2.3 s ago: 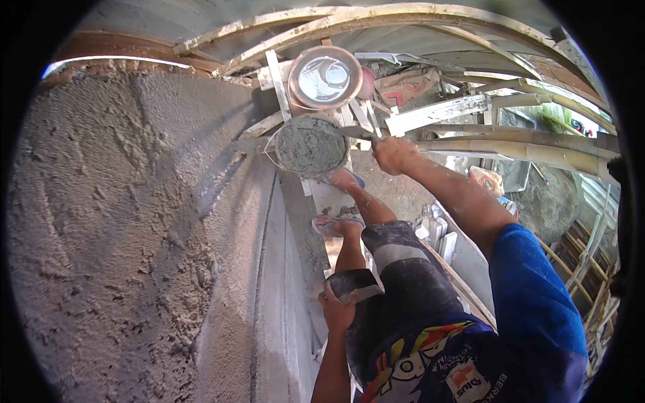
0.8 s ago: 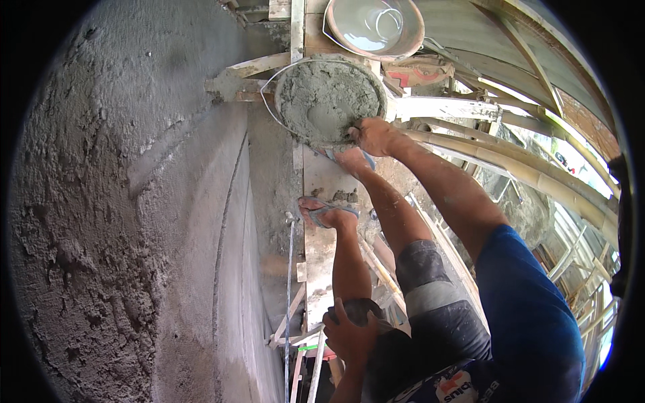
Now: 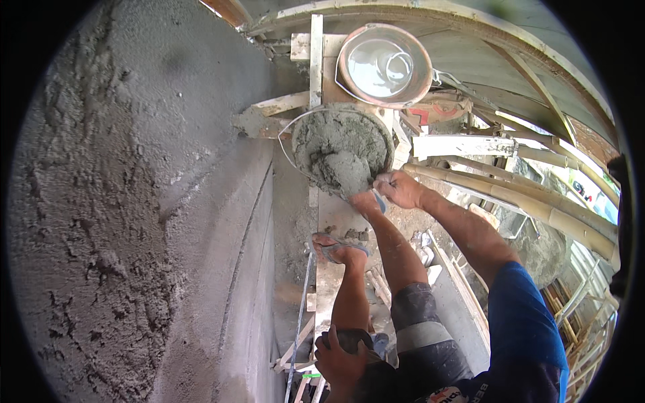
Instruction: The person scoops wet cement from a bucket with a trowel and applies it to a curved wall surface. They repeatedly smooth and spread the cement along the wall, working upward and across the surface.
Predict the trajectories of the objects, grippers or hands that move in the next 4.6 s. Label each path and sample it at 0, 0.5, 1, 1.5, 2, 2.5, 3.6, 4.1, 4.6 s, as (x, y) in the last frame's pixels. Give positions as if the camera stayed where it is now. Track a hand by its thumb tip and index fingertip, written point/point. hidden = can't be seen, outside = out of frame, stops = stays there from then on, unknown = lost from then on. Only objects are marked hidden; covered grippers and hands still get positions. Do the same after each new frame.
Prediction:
metal trowel with wooden handle: (363, 179) (416, 303) hidden hidden (216, 387) (432, 164) (346, 160) (341, 162) (344, 167)
left hand: (361, 345)/(331, 328) outside unknown
right hand: (377, 187)/(380, 193) (445, 340)/(401, 315) unknown

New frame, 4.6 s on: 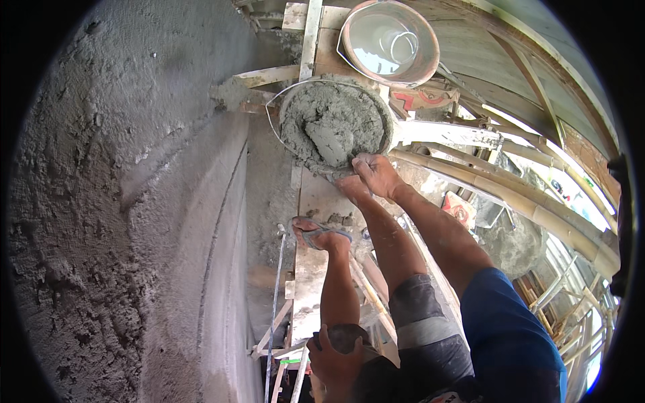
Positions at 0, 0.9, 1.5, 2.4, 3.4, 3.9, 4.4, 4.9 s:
metal trowel with wooden handle: (343, 153) hidden hidden hidden (365, 151) (366, 149) (369, 150) (347, 160)

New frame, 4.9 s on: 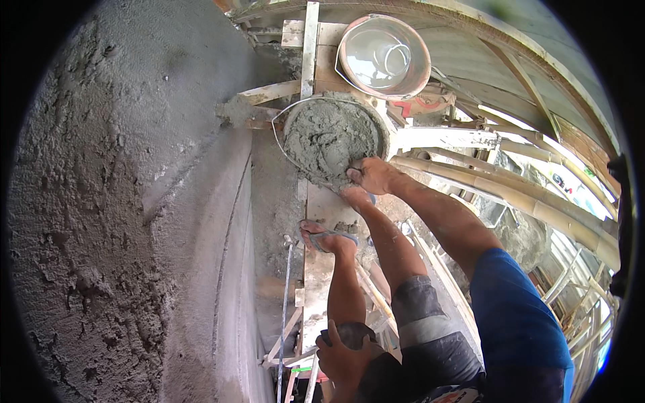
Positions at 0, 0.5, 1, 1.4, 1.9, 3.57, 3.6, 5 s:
metal trowel with wooden handle: (345, 166) (389, 192) hidden hidden hidden (407, 159) (402, 151) (343, 159)
left hand: (367, 339)/(329, 322) (328, 354)/(289, 350) unknown
right hand: (352, 174)/(359, 176) (413, 214)/(400, 222) unknown

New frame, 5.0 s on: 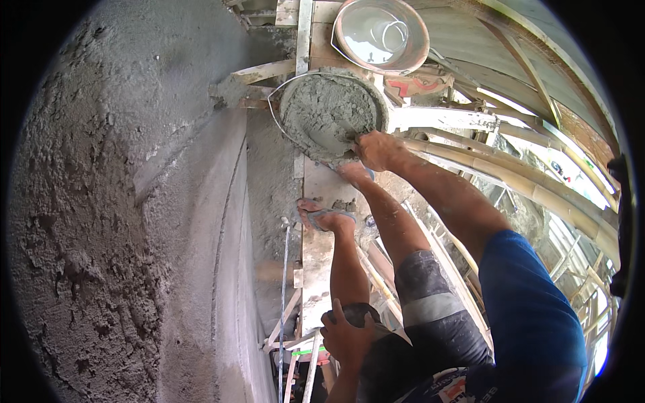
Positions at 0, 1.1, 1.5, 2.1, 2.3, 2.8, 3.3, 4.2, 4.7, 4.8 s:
metal trowel with wooden handle: (345, 140) (479, 267) hidden hidden hidden hidden outside (348, 94) (330, 103) (314, 112)
right hand: (363, 153)/(364, 151) (478, 326)/(454, 319) unknown

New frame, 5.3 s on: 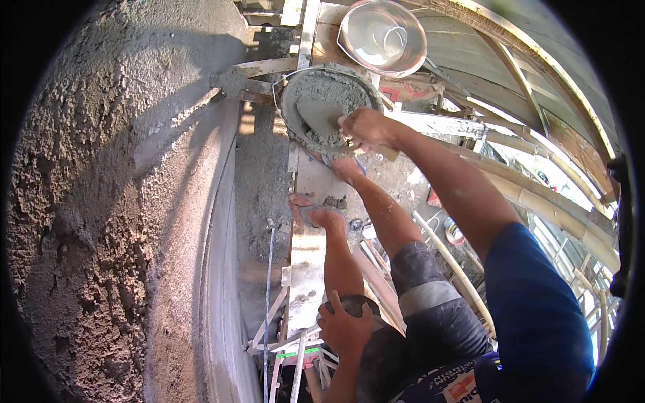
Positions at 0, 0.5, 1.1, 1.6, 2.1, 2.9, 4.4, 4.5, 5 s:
metal trowel with wooden handle: (333, 120) (359, 119) (337, 140) (383, 163) hidden hidden (454, 155) (431, 147) (329, 148)
left hand: (363, 308)/(333, 294) (359, 308)/(328, 294) (355, 309)/(325, 295) (300, 353)/(255, 357) unknown
right hand: (338, 119)/(348, 137) (368, 136)/(373, 135) (350, 144)/(357, 149) (416, 198)/(396, 179) unknown

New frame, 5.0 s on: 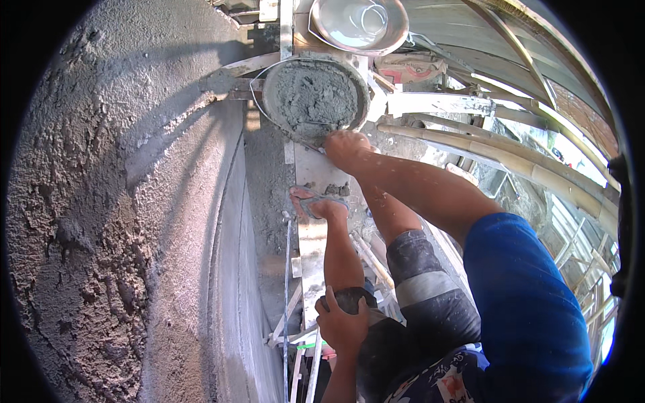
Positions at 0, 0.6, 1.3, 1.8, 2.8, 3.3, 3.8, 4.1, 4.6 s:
metal trowel with wooden handle: (321, 136) (345, 98) (324, 122) (334, 133) hidden hidden outside (395, 295) (418, 117)
right hand: (335, 147)/(339, 144) (365, 110)/(368, 110) (334, 131)/(342, 129) (353, 148)/(351, 147) unknown

